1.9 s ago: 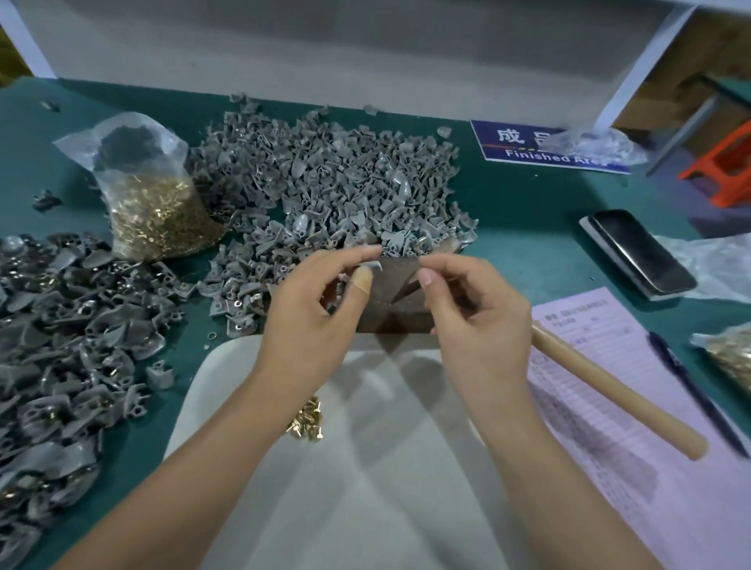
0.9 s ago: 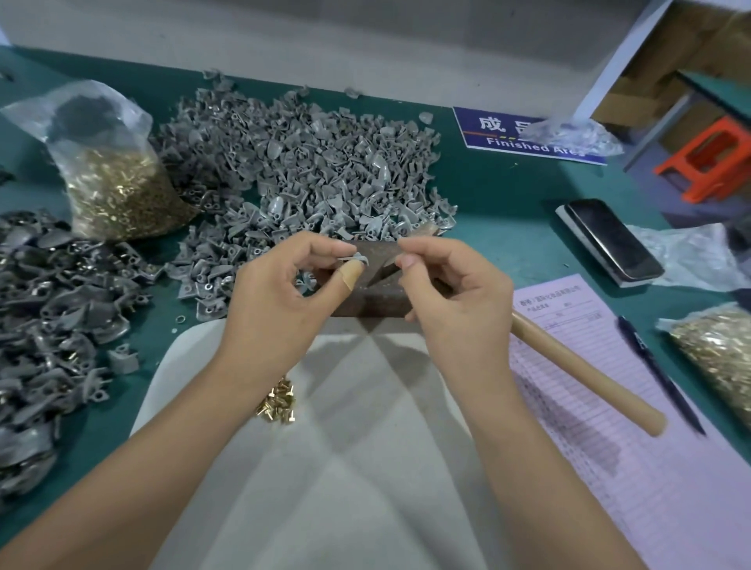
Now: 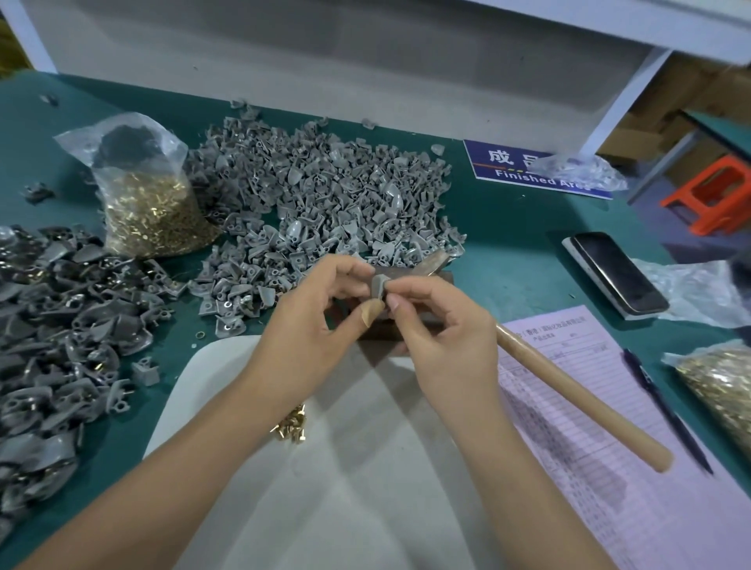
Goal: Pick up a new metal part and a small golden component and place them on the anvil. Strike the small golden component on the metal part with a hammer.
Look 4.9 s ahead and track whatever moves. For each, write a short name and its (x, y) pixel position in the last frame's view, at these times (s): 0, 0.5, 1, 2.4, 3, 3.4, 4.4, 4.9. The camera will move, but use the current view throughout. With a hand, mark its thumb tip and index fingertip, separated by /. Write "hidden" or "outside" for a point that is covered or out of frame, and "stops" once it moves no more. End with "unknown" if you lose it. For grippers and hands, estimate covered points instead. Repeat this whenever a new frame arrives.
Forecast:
small gray metal part: (379, 287) (373, 291) (374, 292) (383, 304) (379, 306) (380, 309) stops
small golden rivet: hidden hidden (404, 283) (395, 294) (378, 301) (379, 301) (386, 304) (389, 305)
left hand: (379, 306)/(378, 273) (377, 295)/(372, 277) (367, 297)/(374, 270) (369, 303)/(368, 297) (369, 308)/(374, 297) (371, 304)/(374, 295) (370, 302)/(370, 299) (373, 305)/(373, 302)
right hand: (396, 301)/(387, 289) (404, 291)/(401, 271) (413, 286)/(405, 271) (406, 291)/(400, 289) (386, 295)/(386, 302) (388, 301)/(381, 307) (428, 289)/(419, 280) (436, 280)/(427, 262)

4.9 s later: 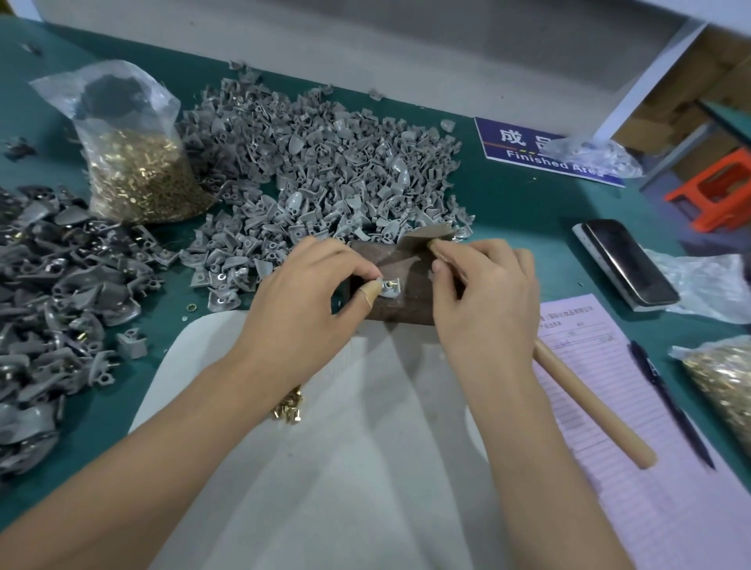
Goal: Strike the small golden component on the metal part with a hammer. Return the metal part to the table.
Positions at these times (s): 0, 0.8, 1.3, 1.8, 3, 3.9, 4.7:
hammer with wooden handle: (540, 351) (527, 369) (527, 369) (527, 369) (527, 369) (515, 350) (513, 343)
right hand: (444, 261)/(435, 241) (396, 284)/(393, 270) (408, 274)/(402, 271) (428, 261)/(422, 238) (410, 272)/(411, 260) (379, 277)/(410, 240) (385, 275)/(420, 242)

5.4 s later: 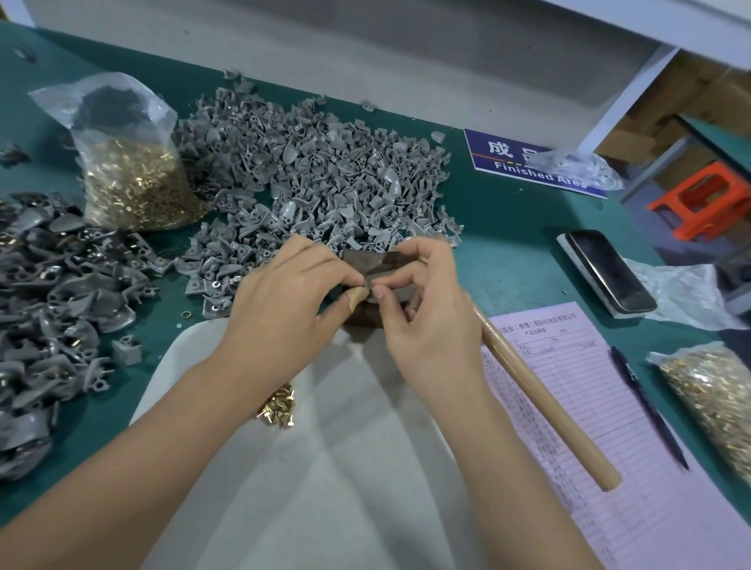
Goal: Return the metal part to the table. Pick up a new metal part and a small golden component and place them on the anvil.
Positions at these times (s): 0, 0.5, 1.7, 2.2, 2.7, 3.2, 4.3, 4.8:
hammer with wooden handle: (499, 348) (503, 354) (503, 354) (503, 354) (494, 329) (468, 358) (494, 370) (492, 369)
small gray metal part: (370, 293) (369, 293) (371, 292) (375, 292) (377, 296) (375, 298) (376, 297) (273, 357)
left hand: (359, 292)/(354, 285) (361, 291)/(357, 287) (360, 286)/(358, 279) (361, 286)/(362, 282) (369, 288)/(366, 291) (372, 292)/(367, 287) (368, 290)/(361, 292) (258, 370)/(255, 358)
right hand: (376, 289)/(396, 250) (380, 287)/(383, 290) (378, 281)/(372, 291) (392, 267)/(384, 261) (478, 285)/(470, 311) (448, 316)/(425, 289) (451, 355)/(436, 272) (296, 361)/(288, 350)

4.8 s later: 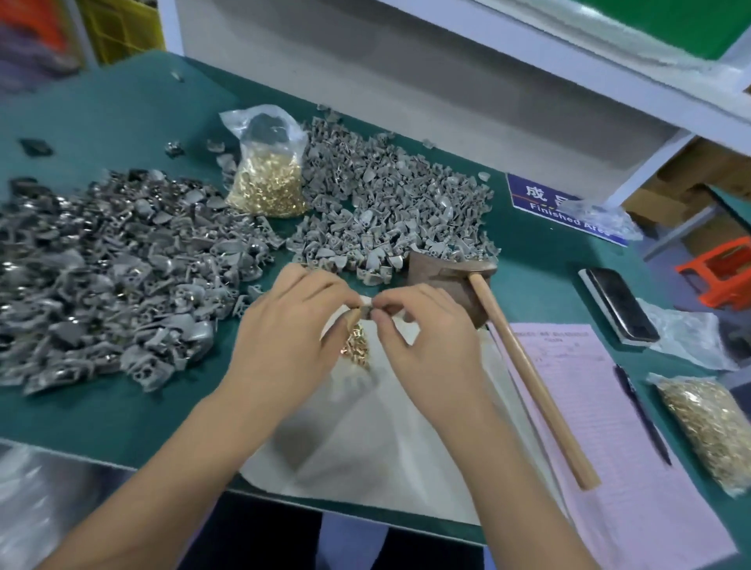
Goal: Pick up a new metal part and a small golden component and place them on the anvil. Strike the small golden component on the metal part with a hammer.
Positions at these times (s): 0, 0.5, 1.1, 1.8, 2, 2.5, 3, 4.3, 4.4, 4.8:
small gray metal part: (365, 309) (164, 302) (228, 289) hidden hidden hidden hidden hidden hidden hidden
small gray metal part: hidden hidden hidden hidden hidden (313, 268) (308, 270) (412, 237) (421, 237) (434, 249)
small golden rivet: hidden hidden hidden hidden (360, 356) (365, 355) (368, 354) (443, 242) stops
left hand: (354, 316)/(352, 308) (148, 301)/(146, 291) (210, 281)/(215, 269) (326, 330)/(336, 321) (327, 329)/(334, 320) (302, 272)/(311, 249) (302, 262)/(307, 262) (414, 236)/(416, 226) (422, 239)/(422, 227) (422, 251)/(431, 240)
right hand: (380, 314)/(376, 306) (180, 294)/(170, 293) (283, 287)/(274, 285) (351, 360)/(366, 353) (366, 358)/(369, 357) (376, 354)/(376, 356) (381, 353)/(378, 355) (450, 253)/(446, 247) (451, 254)/(449, 246) (452, 247)/(449, 243)

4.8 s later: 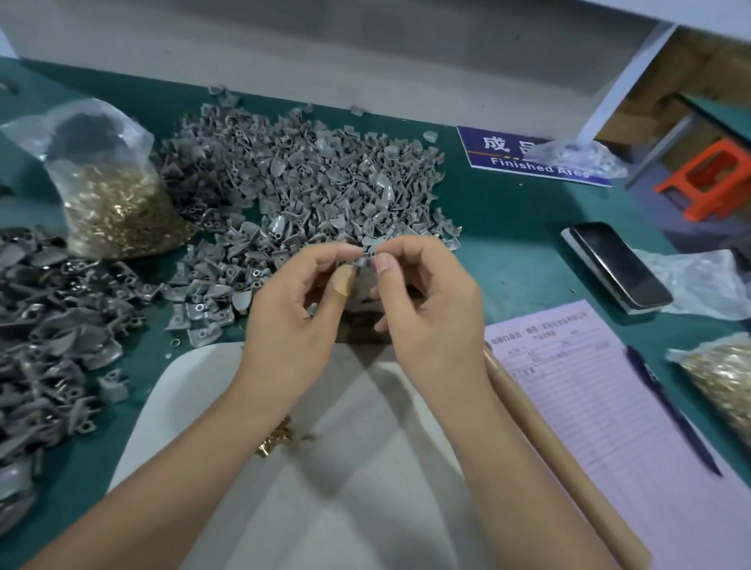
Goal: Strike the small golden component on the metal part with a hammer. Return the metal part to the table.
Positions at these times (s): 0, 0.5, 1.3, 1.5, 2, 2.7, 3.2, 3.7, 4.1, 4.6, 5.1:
hammer with wooden handle: (510, 394) (510, 394) (510, 394) (510, 394) (510, 394) (510, 394) (510, 394) (510, 394) (510, 394) (561, 343) (519, 354)
small gray metal part: (363, 262) (371, 250) (369, 280) (378, 299) (365, 308) (363, 309) (364, 306) (364, 306) (365, 307) (372, 302) (372, 303)
small golden rivet: (371, 253) hidden hidden hidden hidden hidden (363, 298) (362, 300) (363, 298) (370, 298) (373, 298)
left hand: (346, 267)/(357, 249) (336, 265)/(354, 234) (359, 286)/(361, 275) (364, 301)/(362, 288) (359, 304)/(353, 298) (358, 301)/(354, 295) (356, 302)/(352, 300) (350, 304)/(351, 296) (353, 303)/(352, 300) stops
right hand: (386, 255)/(380, 251) (399, 254)/(390, 249) (400, 269)/(395, 266) (397, 262)/(391, 258) (376, 293)/(369, 303) (371, 296)/(363, 302) (374, 296)/(369, 307) (374, 290)/(369, 294) (371, 298)/(364, 299) (463, 282)/(472, 294) (441, 277)/(433, 276)

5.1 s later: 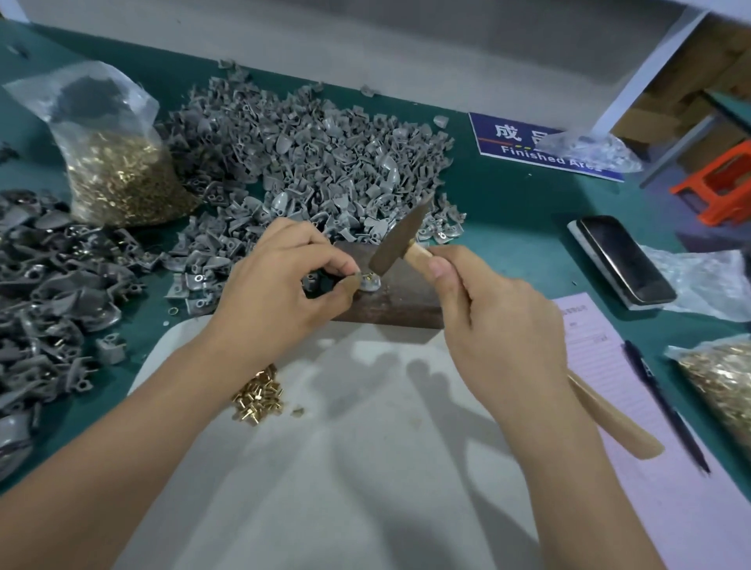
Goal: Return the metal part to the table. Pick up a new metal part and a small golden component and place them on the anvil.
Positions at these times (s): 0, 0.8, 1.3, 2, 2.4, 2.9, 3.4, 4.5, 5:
hammer with wooden handle: (510, 334) (513, 329) (515, 332) (516, 312) (513, 308) (511, 315) (509, 340) (523, 358) (510, 360)
small gray metal part: (370, 282) (370, 280) (369, 280) (370, 281) (371, 280) (370, 279) (369, 281) (370, 281) (320, 260)
small golden rivet: (371, 277) (369, 277) (369, 277) (370, 278) (371, 277) (370, 276) hidden (370, 276) (322, 255)
left hand: (356, 280)/(354, 276) (358, 279)/(356, 276) (358, 280)/(357, 276) (359, 275)/(356, 274) (356, 277)/(356, 273) (358, 276)/(356, 274) (357, 276)/(356, 274) (355, 279)/(355, 276) (301, 259)/(302, 247)
right hand: (439, 256)/(431, 257) (456, 243)/(442, 238) (451, 245)/(436, 242) (479, 235)/(461, 220) (499, 233)/(483, 203) (473, 234)/(457, 215) (438, 256)/(422, 249) (448, 274)/(442, 252) (352, 258)/(351, 234)

